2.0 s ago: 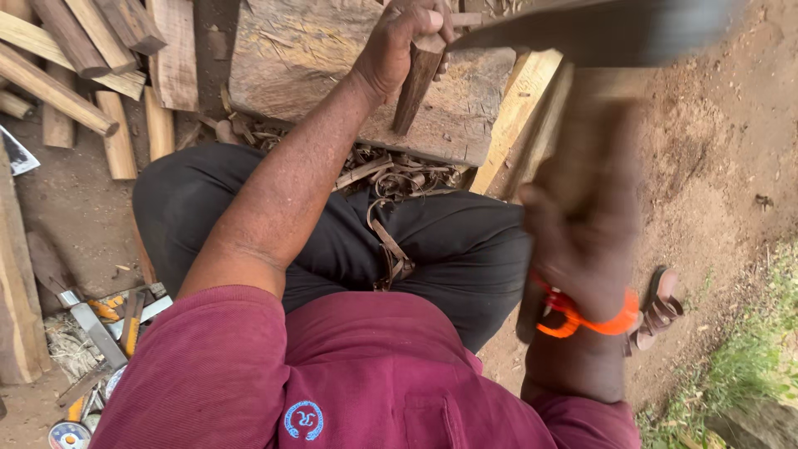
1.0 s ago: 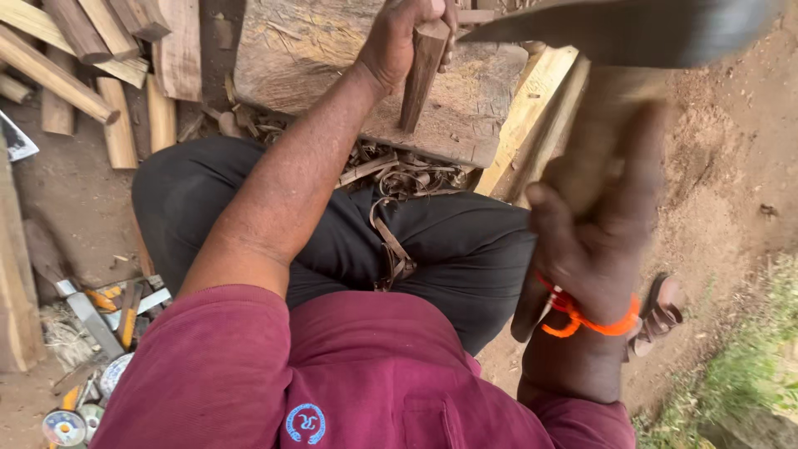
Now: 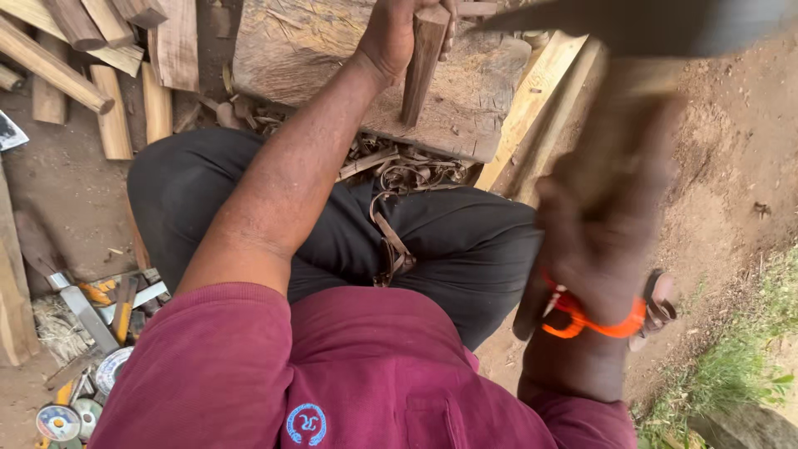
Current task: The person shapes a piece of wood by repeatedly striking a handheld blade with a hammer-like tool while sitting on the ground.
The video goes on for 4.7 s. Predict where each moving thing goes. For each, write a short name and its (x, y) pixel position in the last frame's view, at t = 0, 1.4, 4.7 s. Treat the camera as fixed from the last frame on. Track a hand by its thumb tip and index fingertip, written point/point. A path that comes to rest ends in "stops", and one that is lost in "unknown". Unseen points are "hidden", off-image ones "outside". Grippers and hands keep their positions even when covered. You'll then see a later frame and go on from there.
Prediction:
adze with steel head and wooden handle: (633, 94) (648, 97) (478, 110)
left hand: outside/(452, 18) (449, 2)/(454, 19) unknown
right hand: (509, 184)/(550, 121) (551, 203)/(659, 128) (464, 194)/(496, 123)

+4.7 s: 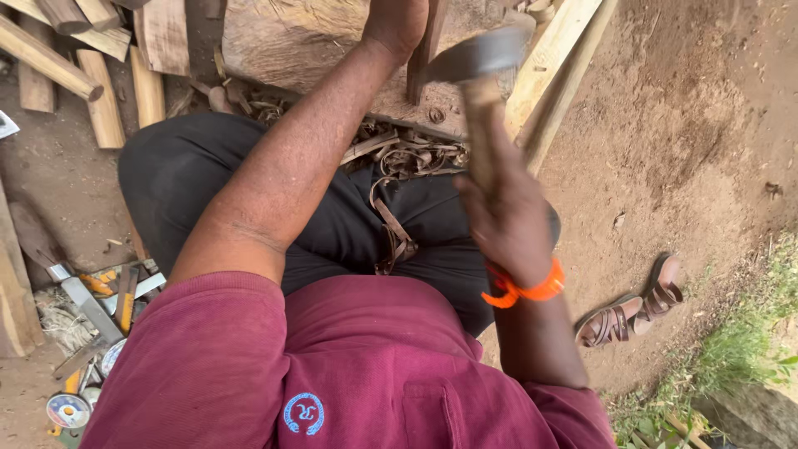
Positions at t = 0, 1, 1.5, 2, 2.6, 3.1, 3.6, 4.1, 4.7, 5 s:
adze with steel head and wooden handle: (481, 97) (525, 95) (499, 100) (517, 83) (562, 91) (554, 85) (524, 97) (529, 92) (571, 67) (501, 83)
dark brown wooden stick: hidden (432, 55) (435, 52) (435, 60) (430, 55) (429, 52) (429, 49) (428, 46) (419, 45) (421, 55)
right hand: (466, 184)/(499, 111) (500, 190)/(544, 104) (479, 184)/(506, 100) (491, 169)/(532, 85) (492, 184)/(537, 104) (495, 191)/(550, 104) (490, 184)/(542, 107) (493, 179)/(539, 104) (523, 173)/(589, 80) (493, 167)/(533, 82)

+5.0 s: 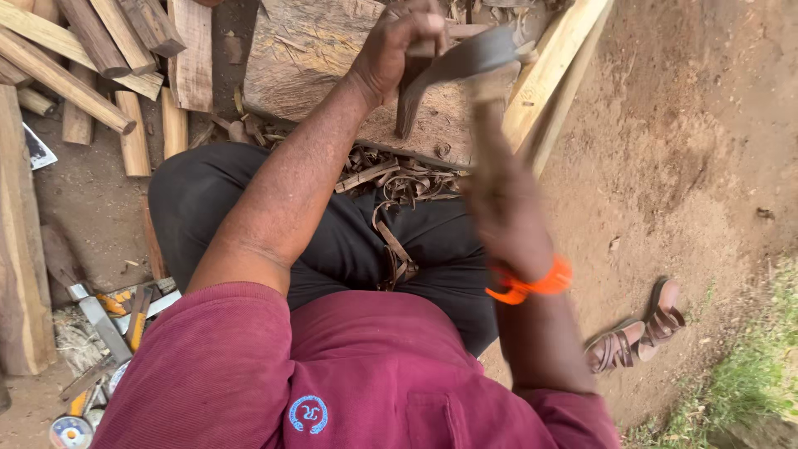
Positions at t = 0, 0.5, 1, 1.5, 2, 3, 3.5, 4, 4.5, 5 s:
adze with steel head and wooden handle: (484, 105) (489, 104) (459, 113) (442, 127) (455, 114) (451, 128) (493, 109) (465, 121) (476, 103) (455, 138)
left hand: (432, 20)/(433, 26) (430, 14)/(436, 33) (415, 9)/(431, 26) (421, 14)/(429, 24) (443, 24)/(446, 26) (435, 17)/(430, 17) (428, 0)/(441, 24) (437, 8)/(440, 27) (440, 11)/(447, 34) (441, 15)/(448, 36)
right hand: (482, 182)/(511, 103) (468, 191)/(504, 106) (458, 186)/(475, 109) (449, 193)/(463, 121) (459, 191)/(471, 115) (453, 195)/(467, 124) (479, 193)/(511, 112) (482, 180)/(500, 101) (468, 193)/(493, 104) (479, 191)/(491, 114)

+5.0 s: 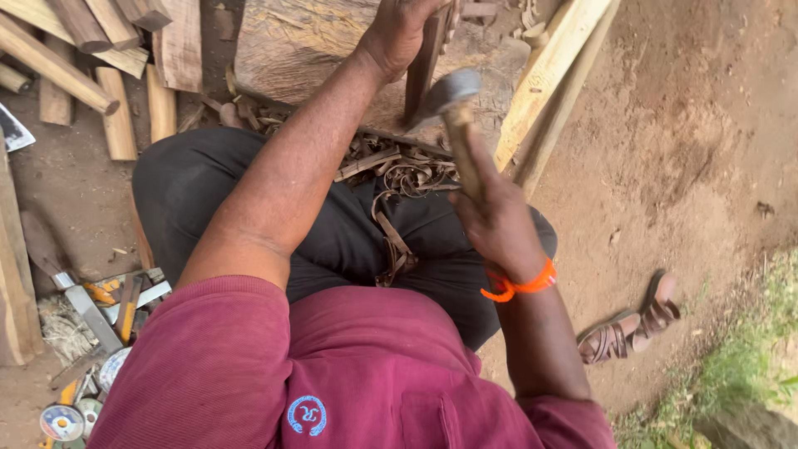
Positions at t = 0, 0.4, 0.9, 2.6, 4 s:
adze with steel head and wooden handle: (459, 127) (465, 109) (453, 113) (528, 102) (498, 88)
right hand: (482, 182)/(498, 102) (470, 183)/(505, 106) (459, 184)/(475, 108) (489, 190)/(532, 113) (500, 165)/(544, 80)

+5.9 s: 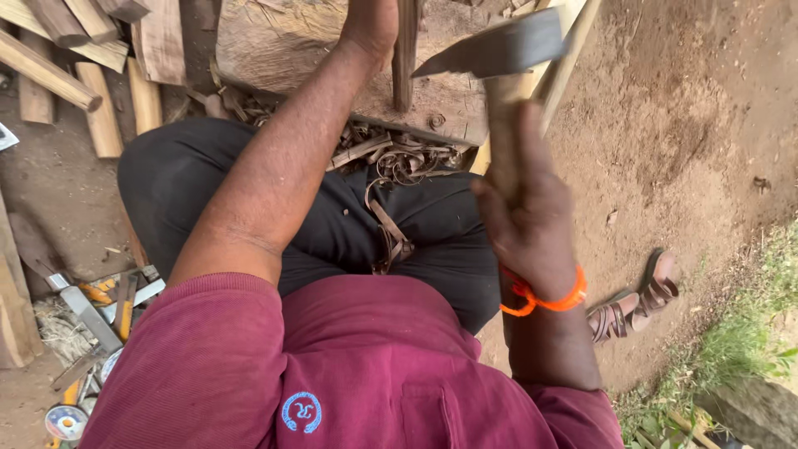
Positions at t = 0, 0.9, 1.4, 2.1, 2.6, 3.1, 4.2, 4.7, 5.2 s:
adze with steel head and wooden handle: (506, 100) (499, 136) (508, 145) (526, 77) (539, 86) (492, 83) (481, 87) (591, 76) (478, 98)
dark brown wooden stick: (405, 52) outside (401, 27) outside (448, 25) (438, 34) (422, 53) stops
left hand: outside (388, 15)/(405, 18) (406, 45)/(415, 12) outside outside outside outside/(440, 19) outside/(439, 24) unknown
right hand: (481, 183)/(519, 106) (480, 191)/(513, 130) (484, 194)/(522, 136) (497, 149)/(536, 82) (509, 169)/(562, 86) (474, 159)/(513, 74) (472, 163)/(502, 84) (525, 169)/(591, 90) (465, 171)/(496, 95)

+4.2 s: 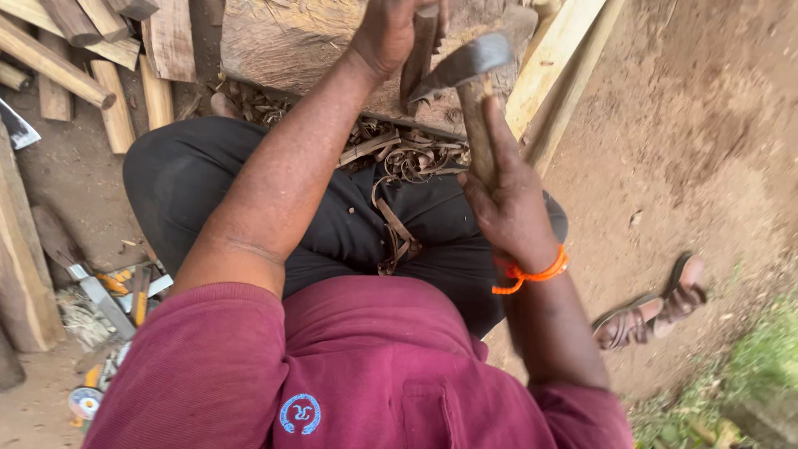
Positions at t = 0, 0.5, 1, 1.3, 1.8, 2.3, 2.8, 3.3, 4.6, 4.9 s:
adze with steel head and wooden handle: (475, 97) (586, 92) (474, 107) (568, 118) (469, 93) (490, 107) (590, 99) (572, 87) (545, 145) (538, 105)
right hand: (466, 176)/(495, 95) (517, 187)/(583, 109) (461, 183)/(494, 104) (506, 193)/(577, 111) (460, 177)/(487, 96) (473, 178)/(508, 101) (521, 193)/(604, 118) (518, 180)/(573, 104) (505, 216)/(558, 146) (504, 196)/(555, 120)

